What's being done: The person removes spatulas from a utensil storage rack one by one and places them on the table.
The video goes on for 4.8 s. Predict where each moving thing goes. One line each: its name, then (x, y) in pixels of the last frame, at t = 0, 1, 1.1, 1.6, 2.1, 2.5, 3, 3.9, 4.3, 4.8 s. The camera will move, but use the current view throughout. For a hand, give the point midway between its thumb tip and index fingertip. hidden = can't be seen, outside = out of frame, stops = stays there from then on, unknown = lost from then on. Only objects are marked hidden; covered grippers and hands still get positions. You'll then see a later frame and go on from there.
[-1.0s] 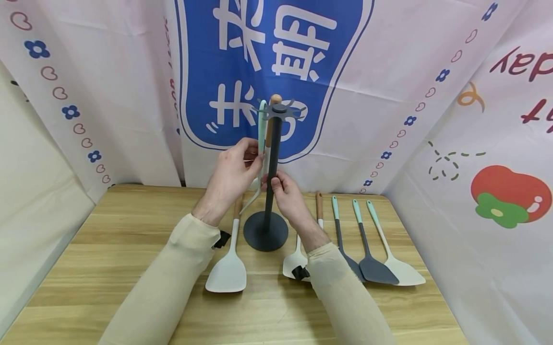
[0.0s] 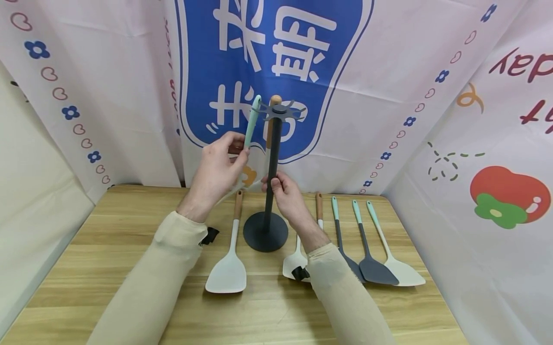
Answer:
cream spatula with mint handle: (246, 150) (229, 168) (226, 173) (215, 185) (211, 197) (209, 207) (206, 220) (206, 229) (209, 231) (210, 233)
left hand: (241, 147) (224, 155) (222, 157) (212, 169) (209, 182) (208, 191) (209, 200) (210, 206) (208, 208) (209, 213)

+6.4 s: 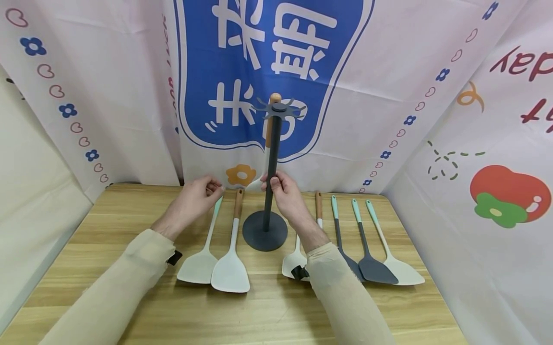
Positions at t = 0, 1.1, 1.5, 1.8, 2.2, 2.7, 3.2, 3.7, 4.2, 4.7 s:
white spatula with wooden handle: (266, 155) (266, 155) (266, 155) (266, 155) (267, 155) (265, 154) (261, 153) (258, 149) (249, 151) (236, 155)
left hand: (216, 188) (238, 155) (249, 151) (255, 150) (261, 150) (259, 148) (257, 144) (252, 142) (243, 144) (230, 148)

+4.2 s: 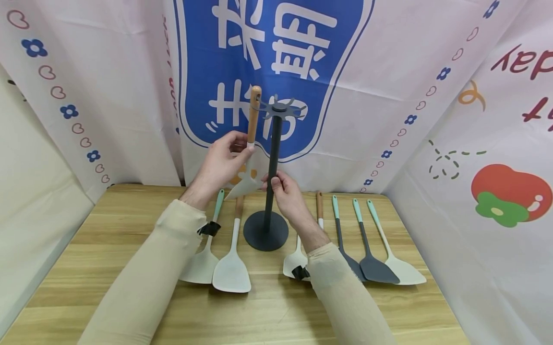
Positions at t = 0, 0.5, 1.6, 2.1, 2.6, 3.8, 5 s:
white spatula with wooden handle: (250, 151) (237, 155) (199, 167) (189, 172) (185, 187) (180, 217) hidden
left hand: (244, 145) (231, 148) (191, 157) (181, 162) (181, 172) (180, 198) unknown

